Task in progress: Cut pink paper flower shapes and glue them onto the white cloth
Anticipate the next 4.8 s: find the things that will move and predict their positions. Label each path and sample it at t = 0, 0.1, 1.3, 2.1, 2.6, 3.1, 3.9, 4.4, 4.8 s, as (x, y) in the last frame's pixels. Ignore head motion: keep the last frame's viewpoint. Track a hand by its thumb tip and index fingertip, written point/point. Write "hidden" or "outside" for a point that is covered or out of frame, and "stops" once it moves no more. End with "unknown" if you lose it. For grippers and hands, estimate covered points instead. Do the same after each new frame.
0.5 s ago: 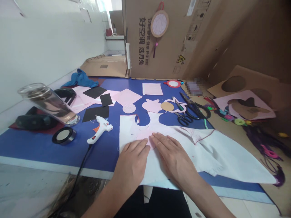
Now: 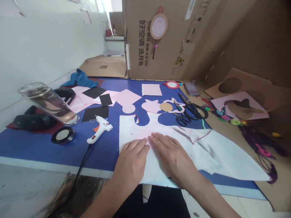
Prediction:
round brown cardboard disc: (166, 107) (166, 107) (166, 105) (194, 100) stops
right hand: (164, 150)/(149, 138) (166, 147)/(151, 136) (164, 108)/(167, 100) (193, 95)/(196, 95) (182, 110)/(178, 104) (154, 144)/(148, 137) (153, 148)/(147, 140) stops

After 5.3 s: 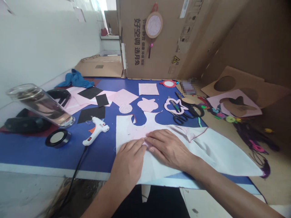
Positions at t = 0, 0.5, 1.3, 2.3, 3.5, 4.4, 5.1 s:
right hand: (150, 148)/(144, 141) (149, 148)/(144, 141) (149, 148)/(144, 141) (149, 148)/(144, 141) (160, 128)/(156, 126) (158, 129)/(156, 129) (163, 133)/(153, 131)

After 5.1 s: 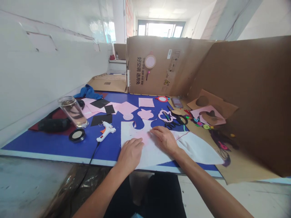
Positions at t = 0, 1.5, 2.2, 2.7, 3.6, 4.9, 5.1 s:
left hand: (139, 147)/(145, 145) (140, 148)/(145, 146) (141, 143)/(147, 140) (142, 141)/(147, 140) (141, 144)/(147, 138) (141, 145)/(146, 141) (141, 145)/(146, 141)
right hand: (157, 135)/(150, 133) (148, 144)/(143, 140) (148, 143)/(143, 142) (148, 142)/(144, 142) (149, 142)/(144, 141) (156, 137)/(150, 136) (156, 137)/(150, 136)

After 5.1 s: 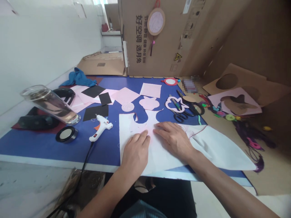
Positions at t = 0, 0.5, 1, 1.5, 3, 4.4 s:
right hand: (162, 133)/(155, 132) (161, 133)/(154, 131) (162, 133)/(155, 132) (165, 131)/(158, 130) (157, 131)/(146, 127) (160, 129)/(147, 127)

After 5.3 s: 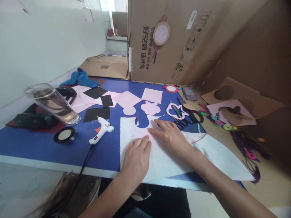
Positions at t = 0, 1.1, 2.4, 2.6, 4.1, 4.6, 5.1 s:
left hand: (144, 150)/(150, 143) (145, 149)/(151, 143) (131, 151)/(140, 150) (134, 150)/(143, 147) (141, 150)/(150, 147) stops
right hand: (162, 133)/(150, 129) (169, 143)/(154, 136) (163, 150)/(148, 143) (161, 149)/(148, 143) (164, 129)/(162, 121) stops

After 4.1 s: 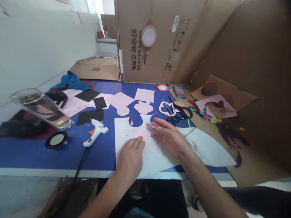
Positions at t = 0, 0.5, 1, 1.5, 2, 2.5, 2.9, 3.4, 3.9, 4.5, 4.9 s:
right hand: (156, 126)/(154, 119) (156, 126)/(153, 118) (156, 126)/(153, 118) (155, 125)/(154, 118) (156, 125)/(154, 118) (157, 126)/(154, 119) (159, 142)/(148, 135) (161, 142)/(150, 135) (160, 142)/(148, 134) (156, 143)/(146, 134) (160, 141)/(149, 133)

